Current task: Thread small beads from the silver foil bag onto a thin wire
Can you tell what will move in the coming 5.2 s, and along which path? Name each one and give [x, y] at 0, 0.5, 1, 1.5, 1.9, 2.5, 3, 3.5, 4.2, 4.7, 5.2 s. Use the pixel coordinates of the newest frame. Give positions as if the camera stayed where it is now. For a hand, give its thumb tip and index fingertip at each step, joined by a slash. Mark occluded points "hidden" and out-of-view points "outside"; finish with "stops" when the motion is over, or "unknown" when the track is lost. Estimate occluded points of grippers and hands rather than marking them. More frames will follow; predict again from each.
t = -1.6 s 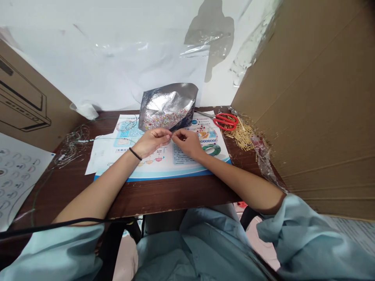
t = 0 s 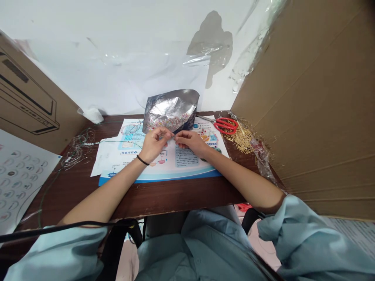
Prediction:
left hand: [172, 133]/[170, 135] [172, 135]/[171, 135] [175, 138]/[174, 138] [173, 135]/[171, 136] [173, 137]/[171, 135] [175, 136]/[173, 136] stops

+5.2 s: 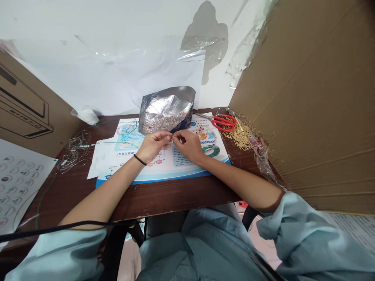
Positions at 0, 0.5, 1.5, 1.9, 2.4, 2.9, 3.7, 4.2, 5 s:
thin green wire: [126, 142] [126, 142] [126, 142] [126, 142] [126, 142] [126, 142] [137, 132] [126, 143] [126, 147]
left hand: [172, 138]/[171, 136] [172, 137]/[171, 136] [172, 137]/[171, 135] [172, 138]/[171, 136] [172, 138]/[172, 136] [173, 137]/[172, 137] [140, 115]/[138, 123] unknown
right hand: [175, 138]/[173, 140] [174, 137]/[172, 139] [175, 137]/[174, 140] [175, 137]/[174, 140] [175, 137]/[174, 139] [172, 137]/[171, 139] [178, 135]/[179, 137] [186, 140]/[185, 142] [176, 138]/[175, 139]

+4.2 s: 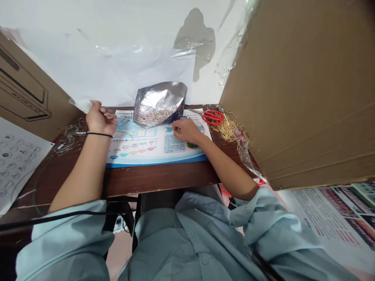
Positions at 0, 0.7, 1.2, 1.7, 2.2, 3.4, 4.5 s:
right hand: [176, 132]/[175, 133] [166, 128]/[166, 130] [172, 124]/[171, 127] [170, 127]/[168, 129] [171, 123]/[168, 125] [168, 126]/[167, 129] [168, 126]/[168, 131]

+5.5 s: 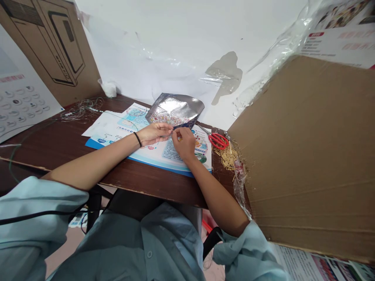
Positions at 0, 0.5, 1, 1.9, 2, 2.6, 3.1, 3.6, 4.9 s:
left hand: [172, 132]/[172, 129] [172, 130]/[173, 127] [172, 129]/[173, 127] [172, 131]/[173, 128] [172, 131]/[172, 128] [172, 131]/[173, 129] [172, 131]/[173, 128] [172, 132]/[173, 129] [161, 119]/[158, 118]
right hand: [176, 132]/[174, 136] [176, 131]/[174, 135] [176, 131]/[174, 136] [176, 131]/[175, 136] [176, 131]/[175, 136] [177, 132]/[175, 136] [177, 132]/[175, 136] [176, 131]/[173, 134] [181, 131]/[181, 132]

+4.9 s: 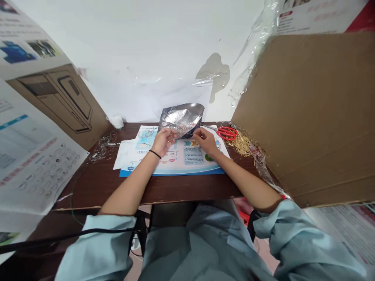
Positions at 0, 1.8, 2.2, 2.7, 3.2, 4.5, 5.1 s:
right hand: [194, 136]/[194, 136] [185, 145]/[184, 140] [188, 142]/[187, 144] [187, 144]/[186, 146] [186, 144]/[184, 146] [192, 138]/[188, 137] [191, 137]/[189, 138]

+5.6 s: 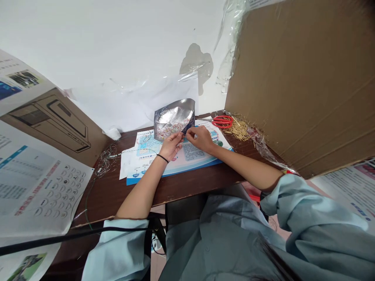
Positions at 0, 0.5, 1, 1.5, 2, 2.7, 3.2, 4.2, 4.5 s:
thin green wire: [146, 149] [146, 149] [146, 149] [146, 149] [147, 149] [146, 149] [147, 150] [153, 136] [145, 137]
left hand: [183, 134]/[182, 134] [183, 134]/[181, 134] [184, 135]/[182, 135] [183, 135]/[181, 134] [184, 135]/[182, 134] [184, 135]/[182, 134] [185, 134]/[183, 136] [152, 127]/[152, 130] [136, 132]/[138, 133]

